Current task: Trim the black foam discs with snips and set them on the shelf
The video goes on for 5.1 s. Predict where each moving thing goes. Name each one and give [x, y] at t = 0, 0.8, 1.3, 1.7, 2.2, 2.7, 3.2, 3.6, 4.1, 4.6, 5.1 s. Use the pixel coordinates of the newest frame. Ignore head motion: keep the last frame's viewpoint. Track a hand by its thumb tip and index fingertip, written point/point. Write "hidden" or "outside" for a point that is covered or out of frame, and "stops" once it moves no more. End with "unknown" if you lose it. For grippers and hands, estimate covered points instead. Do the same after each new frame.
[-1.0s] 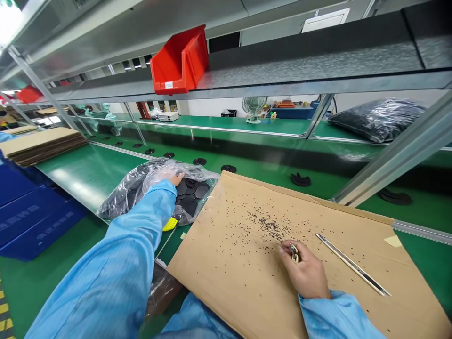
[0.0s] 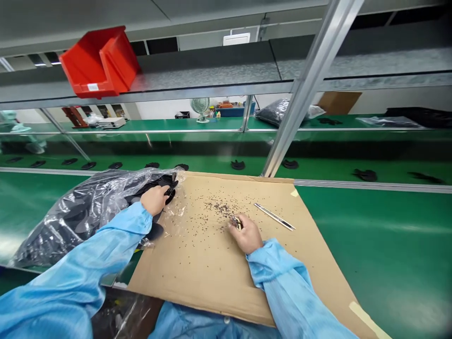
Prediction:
metal snips with cream handles: [237, 222] [249, 216] [250, 215] [251, 212] [213, 223] [215, 219] [226, 222] [238, 210] [221, 213] [217, 213] [223, 214]
clear plastic bag of black foam discs: [95, 215] [105, 213] stops
stack of black foam pieces: [238, 165] [238, 165] [242, 160] [222, 178] [188, 195] [166, 186] [189, 201] [199, 208] [198, 205] stops
left hand: [167, 195]/[169, 188] [230, 170]/[227, 166] [240, 167]/[235, 156] [217, 177]/[217, 177] [188, 191]/[187, 186] [164, 183]/[165, 177] [192, 196]/[193, 188] [198, 200]/[202, 197] [202, 204]/[201, 205] [203, 206]/[200, 207] [203, 204]/[201, 201]
right hand: [230, 223]/[231, 222] [238, 216]/[245, 209] [242, 215]/[248, 208] [243, 210]/[247, 209] [210, 226]/[201, 225] [206, 219]/[203, 214] [222, 227]/[217, 223] [231, 207]/[228, 206] [218, 215]/[220, 208] [218, 218]/[218, 209] [222, 218]/[218, 214]

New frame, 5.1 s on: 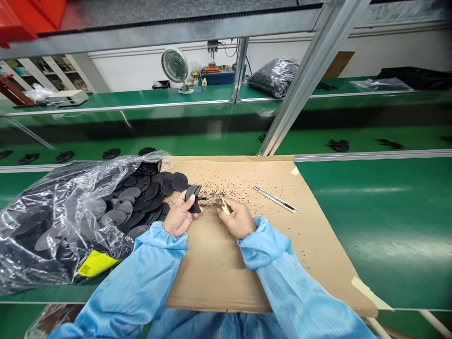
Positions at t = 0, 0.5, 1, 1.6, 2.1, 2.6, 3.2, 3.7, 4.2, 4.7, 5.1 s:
metal snips with cream handles: [222, 203] [218, 203] [205, 216] [206, 218] [206, 219] [207, 219] [208, 219] [229, 199] [188, 193] [220, 186] [216, 203]
stack of black foam pieces: [194, 198] [194, 193] [191, 206] [194, 210] [194, 211] [195, 211] [198, 212] [178, 194] [159, 187] [172, 190] [190, 201]
left hand: [197, 197]/[195, 191] [192, 195]/[191, 190] [193, 199]/[195, 191] [195, 201]/[198, 194] [196, 202]/[199, 196] [199, 201]/[201, 196] [199, 202]/[201, 197] [178, 185]/[176, 184] [166, 185]/[163, 185] [184, 192]/[181, 189] [197, 200]/[196, 192]
right hand: [221, 209]/[216, 204] [220, 211]/[217, 198] [210, 221]/[204, 208] [211, 224]/[203, 210] [212, 226]/[206, 215] [213, 226]/[206, 218] [214, 227]/[208, 220] [219, 206]/[217, 202] [185, 201]/[186, 192] [206, 190]/[207, 183] [210, 205]/[207, 196]

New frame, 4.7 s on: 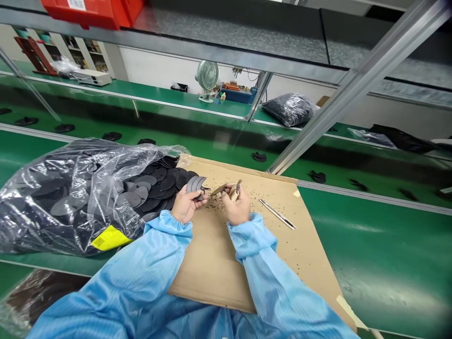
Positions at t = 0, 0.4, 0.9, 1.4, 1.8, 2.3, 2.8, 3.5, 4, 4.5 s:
metal snips with cream handles: [236, 191] [230, 206] [233, 203] [233, 203] [229, 209] [228, 211] [232, 202] [236, 204] [247, 203] [247, 202]
stack of black foam pieces: [196, 186] [207, 200] [206, 203] [205, 203] [206, 205] [205, 203] [202, 201] [197, 140] [185, 146] [185, 146]
stack of black foam pieces: [259, 156] [259, 156] [259, 156] [259, 156] [259, 156] [259, 156] [259, 156] [259, 156] [259, 156] [249, 165]
left hand: [202, 190]/[198, 186] [214, 199]/[211, 193] [217, 207]/[215, 199] [216, 203]/[215, 196] [214, 202]/[215, 202] [216, 203]/[214, 199] [215, 201]/[210, 192] [205, 150]/[206, 140] [243, 159]/[239, 153] unknown
right hand: [223, 192]/[224, 187] [224, 207]/[223, 198] [220, 205]/[222, 201] [221, 204]/[221, 200] [222, 206]/[218, 204] [222, 209]/[217, 205] [223, 202]/[221, 200] [229, 200]/[228, 197] [243, 196]/[242, 194] [245, 196]/[244, 193]

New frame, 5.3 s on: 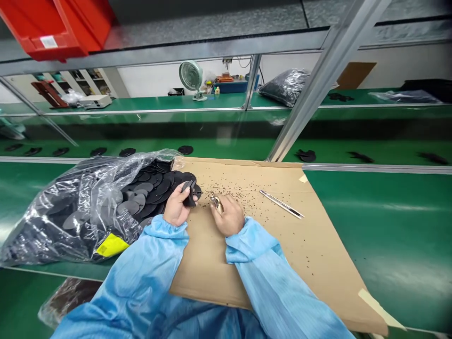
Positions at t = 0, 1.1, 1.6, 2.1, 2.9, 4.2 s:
metal snips with cream handles: [216, 202] [213, 206] [219, 203] [208, 211] [204, 213] [199, 190]
stack of black foam pieces: [189, 193] [192, 197] [193, 192] [191, 201] [198, 205] [174, 186]
left hand: [192, 189]/[190, 185] [196, 193]/[194, 188] [194, 191]/[191, 184] [194, 192]/[198, 189] [200, 196]/[202, 194] [182, 186]/[179, 184]
right hand: [213, 204]/[213, 197] [215, 208]/[212, 202] [215, 204]/[214, 200] [206, 213]/[204, 205] [206, 217]/[203, 212] [201, 194]/[196, 190]

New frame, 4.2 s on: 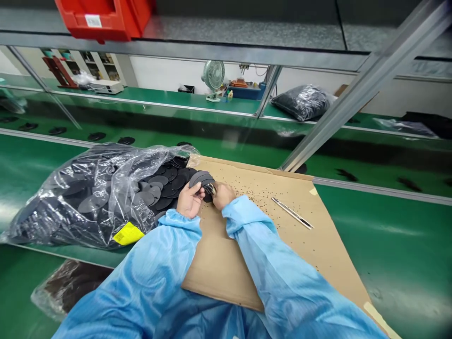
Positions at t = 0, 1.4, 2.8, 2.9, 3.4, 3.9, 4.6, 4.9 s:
metal snips with cream handles: [213, 189] [239, 202] [239, 203] [242, 204] [243, 207] [246, 207] [278, 206] [284, 208]
stack of black foam pieces: [202, 182] [210, 199] [205, 199] [204, 197] [205, 204] [207, 202] [206, 151] [206, 151]
left hand: [202, 183]/[198, 181] [227, 202]/[225, 194] [225, 199]/[218, 193] [225, 202]/[212, 192] [221, 204]/[213, 202] [223, 203]/[220, 199] [249, 155]/[245, 148] [279, 164]/[273, 156]
right hand: [215, 193]/[210, 189] [227, 202]/[228, 206] [230, 202]/[227, 199] [230, 201]/[227, 199] [233, 201]/[234, 198] [238, 198]/[239, 196] [273, 200]/[272, 197] [281, 200]/[278, 198]

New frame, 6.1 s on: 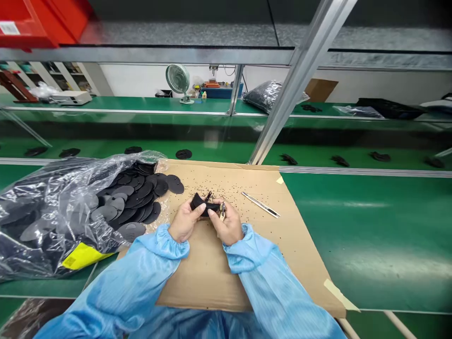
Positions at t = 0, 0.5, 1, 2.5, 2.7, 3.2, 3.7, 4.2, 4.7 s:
metal snips with cream handles: [222, 211] [218, 211] [214, 207] [213, 211] [209, 213] [202, 215] [199, 219] [200, 220] [224, 195]
stack of black foam pieces: [205, 206] [191, 201] [192, 202] [192, 200] [192, 201] [186, 207] [190, 209] stops
left hand: [206, 205]/[205, 198] [194, 197]/[195, 194] [195, 197]/[196, 195] [192, 197]/[191, 192] [190, 198]/[189, 194] [190, 195]/[193, 198] [196, 198]/[197, 200] [198, 198]/[197, 201] [191, 197]/[190, 197]
right hand: [212, 210]/[214, 201] [211, 216]/[217, 191] [212, 214]/[213, 200] [212, 216]/[209, 203] [209, 218]/[206, 206] [203, 221]/[199, 208] [204, 225]/[197, 212] [206, 226]/[198, 215] [215, 199]/[214, 196]

